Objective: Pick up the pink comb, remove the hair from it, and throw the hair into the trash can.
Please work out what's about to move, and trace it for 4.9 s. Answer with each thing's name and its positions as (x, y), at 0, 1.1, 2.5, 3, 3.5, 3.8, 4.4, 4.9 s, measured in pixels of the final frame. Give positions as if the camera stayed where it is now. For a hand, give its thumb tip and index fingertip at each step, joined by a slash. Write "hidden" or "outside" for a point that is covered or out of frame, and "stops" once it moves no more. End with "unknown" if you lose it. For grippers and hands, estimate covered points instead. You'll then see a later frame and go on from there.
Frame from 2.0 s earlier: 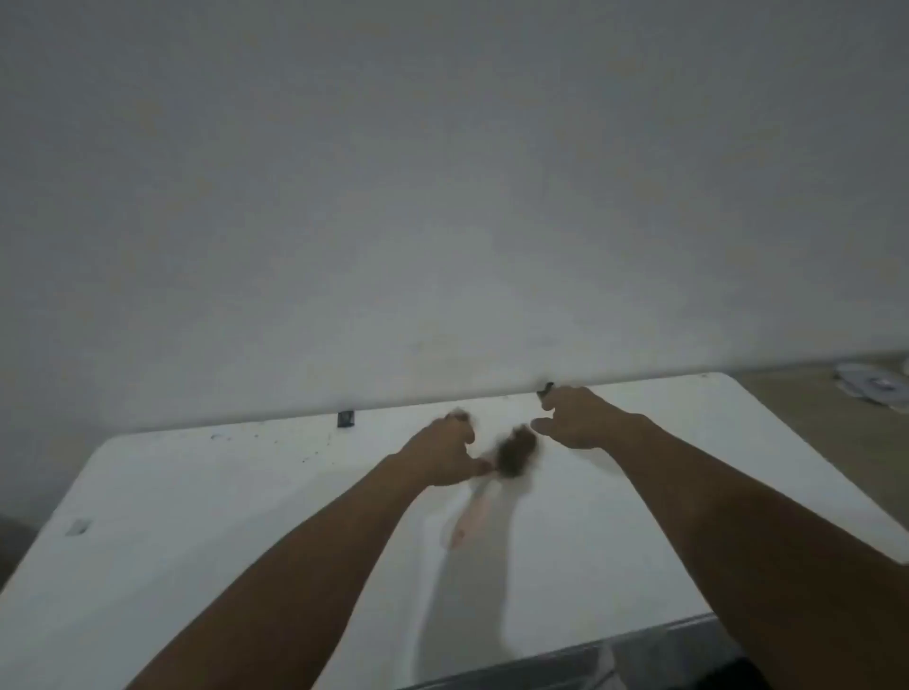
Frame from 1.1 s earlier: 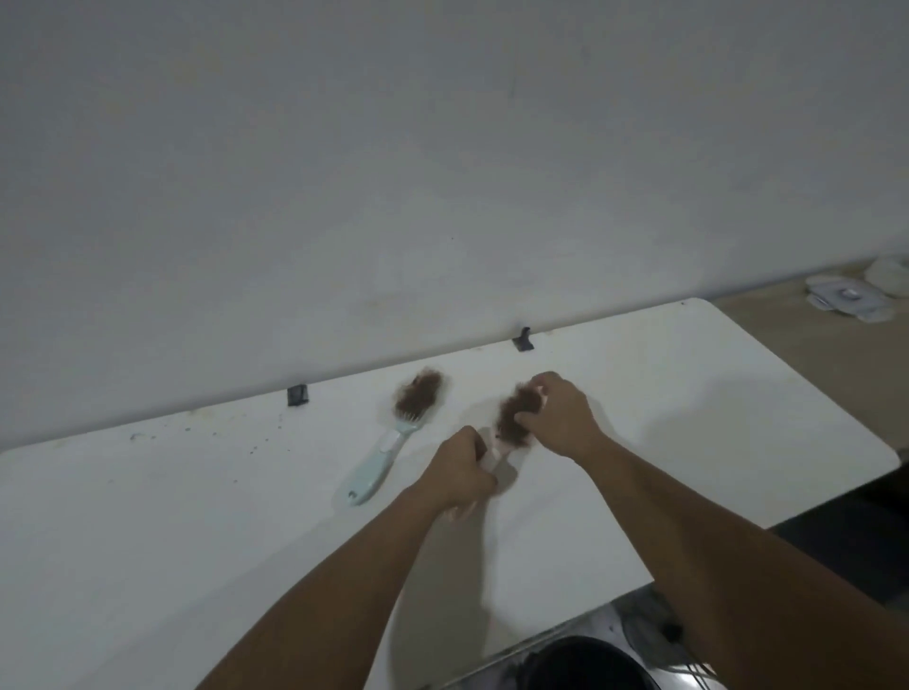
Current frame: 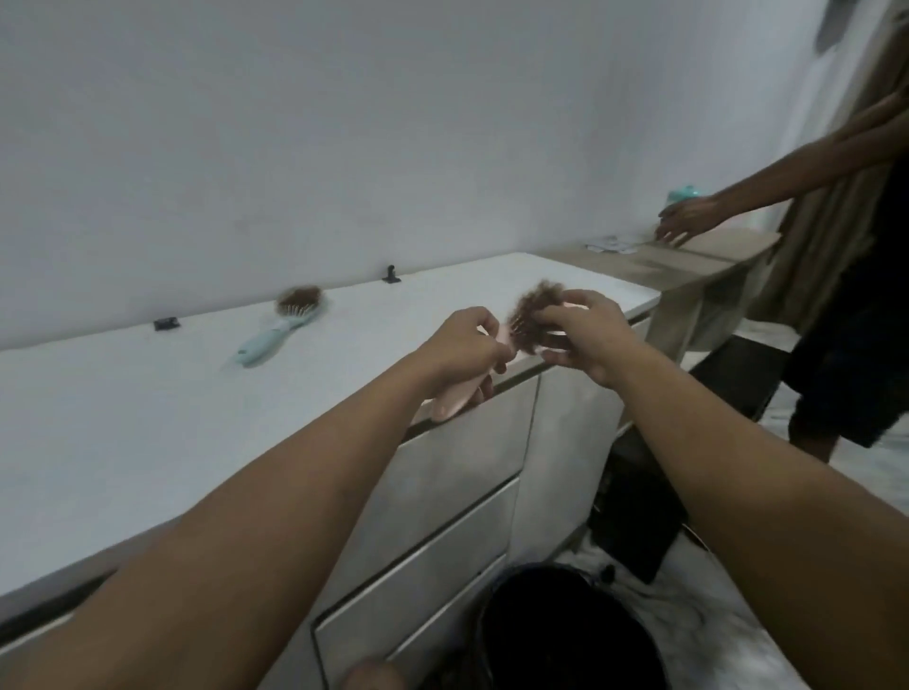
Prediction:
pink hairbrush: (497, 353) (539, 584) (549, 635) (552, 629) (560, 630) (550, 624) (544, 616) (559, 618)
clump of brown hair: (534, 316) (562, 578) (565, 639) (585, 626) (575, 633) (583, 628) (559, 622) (582, 624)
left hand: (505, 354)/(498, 343) (556, 589)/(541, 606) (565, 643)/(544, 666) (558, 636)/(536, 667) (575, 640)/(554, 667) (557, 629)/(540, 659) (550, 627)/(541, 642) (571, 631)/(561, 636)
right hand: (536, 318)/(551, 298) (583, 585)/(579, 560) (568, 608)/(563, 602) (627, 604)/(609, 598) (595, 639)/(577, 606) (636, 618)/(621, 605) (605, 639)/(606, 604) (585, 616)/(583, 603)

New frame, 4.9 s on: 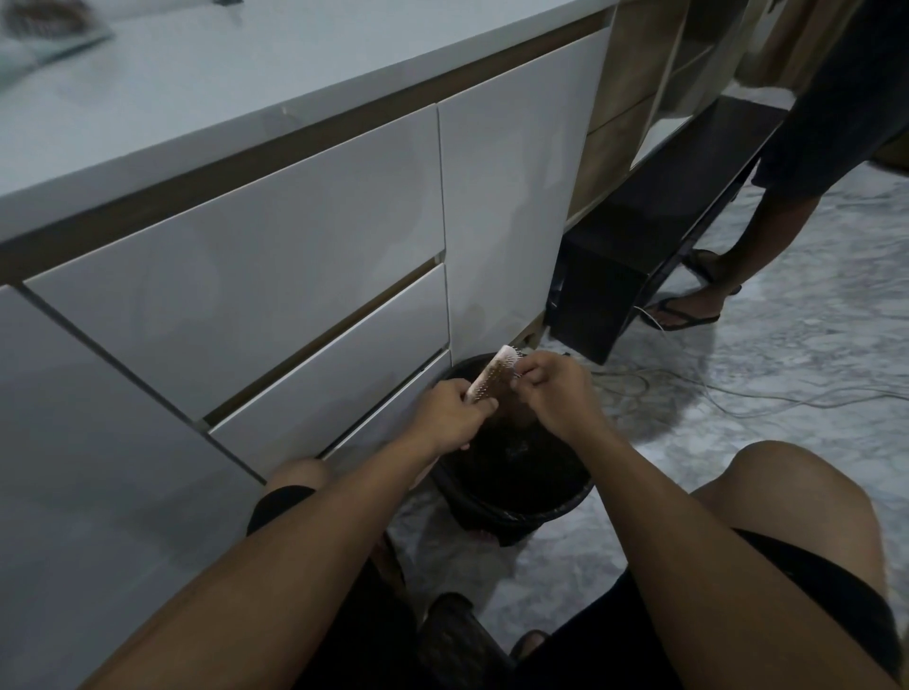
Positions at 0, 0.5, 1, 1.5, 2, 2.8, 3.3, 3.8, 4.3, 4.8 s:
pink hairbrush: (479, 388) (478, 388) (466, 406) (468, 401) (466, 398) (466, 387) (471, 377) (474, 381) (475, 391) (468, 390)
clump of brown hair: (507, 393) (501, 391) (485, 386) (499, 389) (496, 392) (495, 387) (497, 377) (495, 367) (499, 371) (507, 377)
left hand: (494, 399)/(485, 405) (491, 394)/(484, 408) (472, 382)/(482, 406) (472, 374)/(475, 401) (466, 369)/(476, 398) (467, 367)/(474, 389) (479, 363)/(482, 388) (481, 363)/(485, 390) (472, 382)/(486, 390) (466, 384)/(480, 389)
right hand: (510, 385)/(508, 373) (504, 373)/(513, 370) (487, 390)/(496, 385) (526, 383)/(523, 377) (521, 385)/(510, 383) (521, 390)/(515, 380) (499, 388)/(505, 385) (495, 390)/(508, 369) (512, 389)/(509, 381) (525, 374)/(522, 382)

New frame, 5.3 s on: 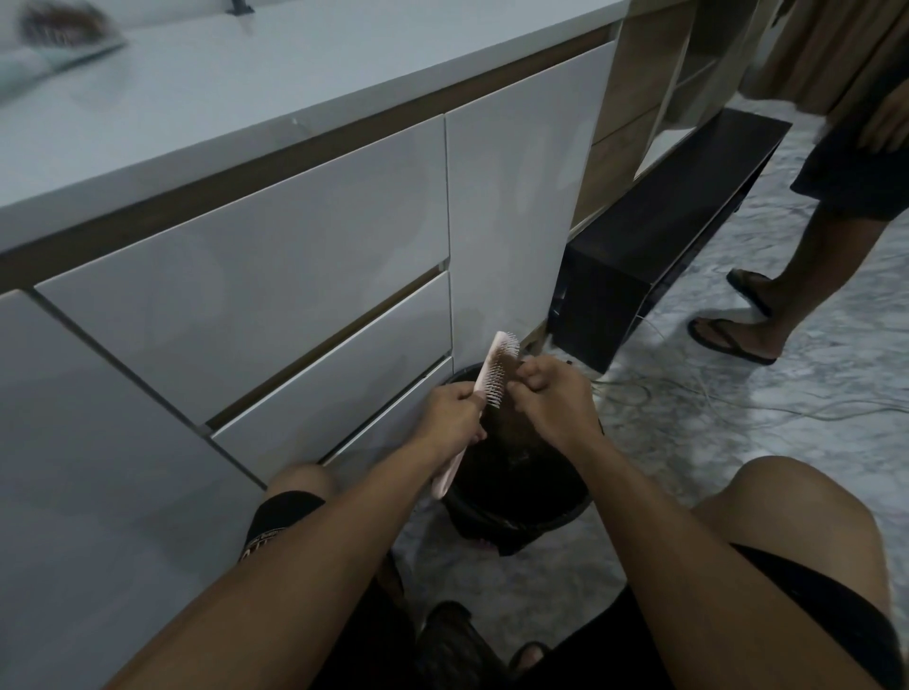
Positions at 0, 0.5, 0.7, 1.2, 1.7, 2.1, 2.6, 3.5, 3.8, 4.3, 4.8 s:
pink hairbrush: (479, 398) (476, 397) (484, 397) (481, 399) (480, 399) (490, 401) (485, 396) (482, 404) (485, 408) (489, 410) (492, 418)
clump of brown hair: (510, 397) (514, 391) (518, 398) (520, 405) (524, 404) (525, 427) (536, 435) (517, 445) hidden hidden hidden
left hand: (478, 392)/(494, 405) (475, 388)/(489, 392) (482, 392)/(498, 397) (480, 392)/(495, 397) (476, 393)/(490, 398) (490, 395)/(502, 396) (481, 392)/(488, 398) (477, 401)/(485, 410) (480, 405)/(489, 414) (490, 410)/(497, 396) (491, 419)/(496, 405)
right hand: (507, 383)/(514, 378) (517, 390)/(526, 365) (504, 378)/(514, 361) (519, 379)/(526, 366) (537, 379)/(531, 369) (510, 381)/(526, 362) (545, 380)/(545, 377) (513, 418)/(523, 384) (508, 389)/(520, 380) (510, 391)/(520, 392) (542, 373)/(542, 375)

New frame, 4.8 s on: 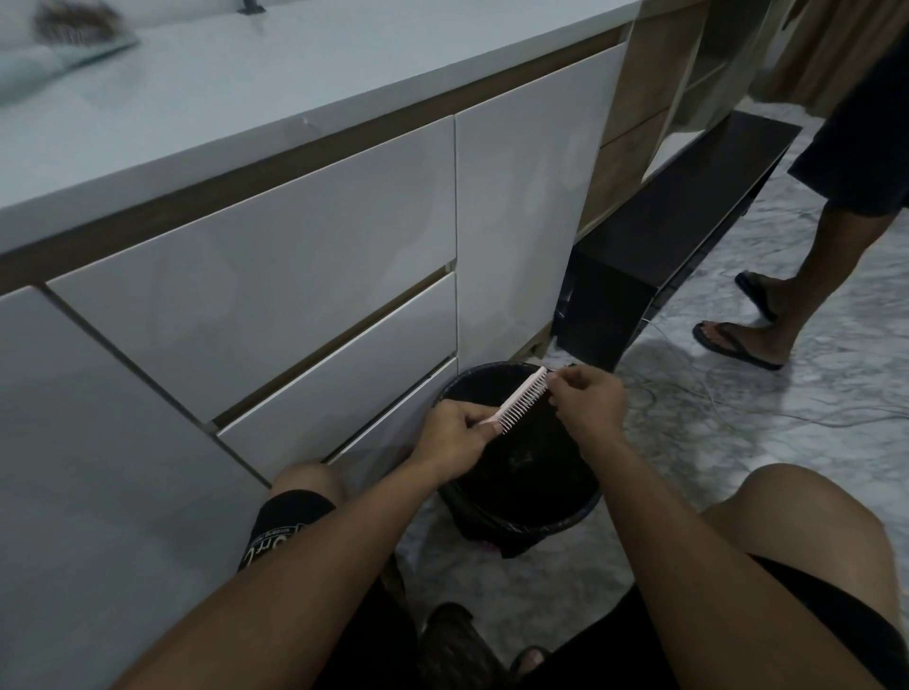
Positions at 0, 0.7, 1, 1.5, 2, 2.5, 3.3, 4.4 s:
pink hairbrush: (497, 420) (491, 423) (484, 421) (480, 422) (479, 429) (484, 438) (469, 438) (452, 406)
left hand: (496, 421)/(501, 407) (492, 417)/(498, 434) (481, 411)/(488, 430) (479, 413)/(487, 430) (483, 414)/(488, 439) (483, 422)/(491, 442) (472, 422)/(477, 445) (455, 419)/(458, 431)
right hand: (548, 375)/(548, 378) (523, 382)/(528, 373) (529, 375)/(530, 380) (504, 398)/(512, 395) (497, 400)/(503, 423) (537, 390)/(527, 414) (536, 378)/(529, 379) (477, 393)/(470, 380)

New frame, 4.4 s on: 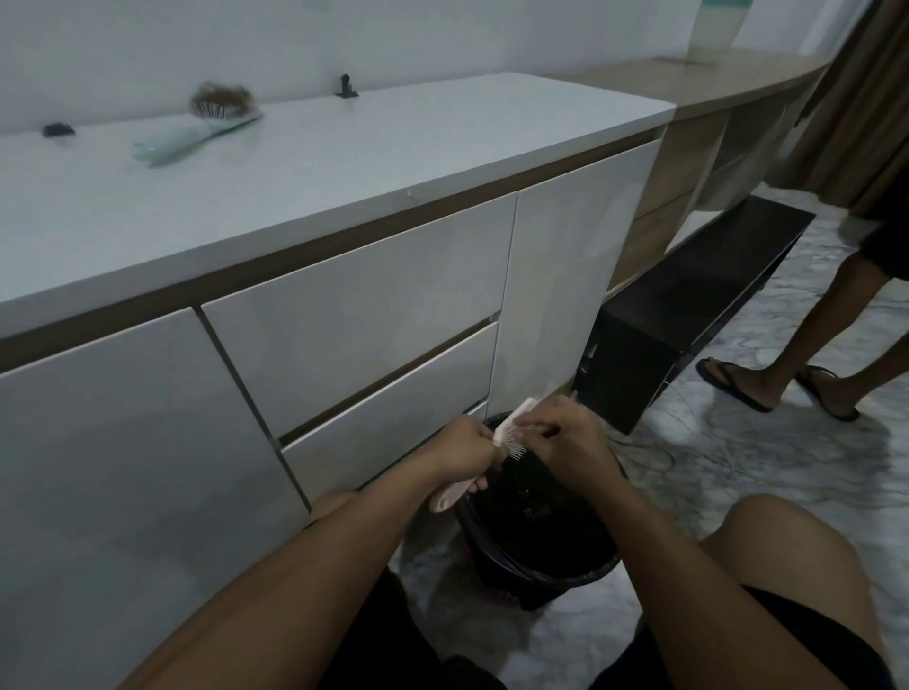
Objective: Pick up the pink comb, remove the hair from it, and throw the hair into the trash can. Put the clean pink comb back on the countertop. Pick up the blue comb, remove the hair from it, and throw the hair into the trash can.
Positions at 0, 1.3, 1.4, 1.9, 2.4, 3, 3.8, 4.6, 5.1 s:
pink hairbrush: (497, 444) (298, 91) (275, 94) (262, 130) (256, 154) (250, 142) stops
light blue hairbrush: (197, 131) (197, 131) (197, 131) (197, 131) (189, 119) (162, 76) (441, 154) (528, 330) (512, 385)
clump of brown hair: (222, 98) (222, 98) (222, 98) (222, 98) (223, 101) (188, 30) (490, 98) (561, 301) (544, 365)
left hand: (499, 456)/(502, 467) (316, 120)/(297, 104) (290, 125)/(276, 121) (264, 126)/(238, 148) (188, 108)/(181, 118) (157, 95)/(136, 92) (429, 167)/(420, 142) (523, 351)/(528, 341) (509, 405)/(517, 392)
right hand: (521, 433)/(515, 421) (367, 36)/(366, 23) (337, 52)/(330, 42) (302, 104)/(296, 102) (292, 100)/(283, 103) (268, 63)/(276, 59) (482, 97)/(483, 98) (585, 310)/(581, 305) (546, 379)/(547, 362)

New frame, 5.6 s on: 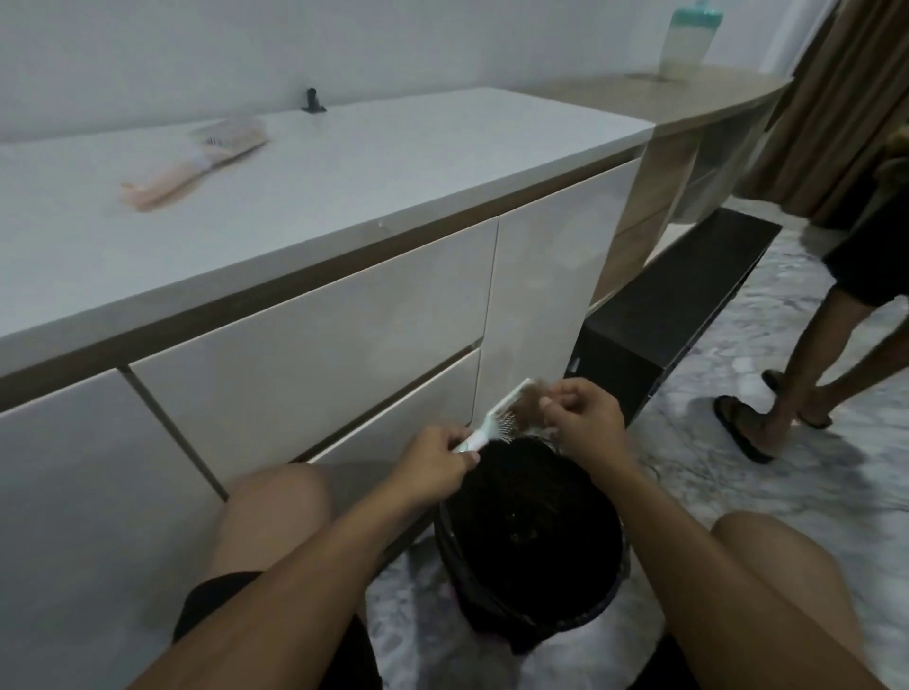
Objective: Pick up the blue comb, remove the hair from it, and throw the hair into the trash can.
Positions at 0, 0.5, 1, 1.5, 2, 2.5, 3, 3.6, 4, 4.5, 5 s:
light blue hairbrush: (483, 434) (486, 432) (511, 432) (511, 461) (496, 444) (506, 452) (508, 446) (511, 451) stops
clump of brown hair: (528, 407) (527, 410) (551, 407) (552, 426) (535, 406) (550, 416) (552, 411) (564, 414) (549, 413) (565, 421) (557, 413)
left hand: (477, 456)/(484, 453) (481, 452)/(486, 446) (505, 453)/(509, 443) (506, 480)/(511, 463) (491, 464)/(497, 445) (506, 471)/(510, 451) (508, 466)/(509, 441) (512, 468)/(515, 445) (506, 470)/(511, 447) (514, 476)/(518, 456) (512, 472)/(517, 447)
right hand: (546, 403)/(546, 397) (547, 411)/(535, 399) (533, 430)/(544, 423) (572, 451)/(546, 433) (561, 467)/(531, 425) (543, 439)/(542, 429) (535, 430)/(559, 430) (542, 427)/(563, 436) (545, 445)/(545, 437) (568, 437)/(578, 427) (541, 443)/(561, 432)

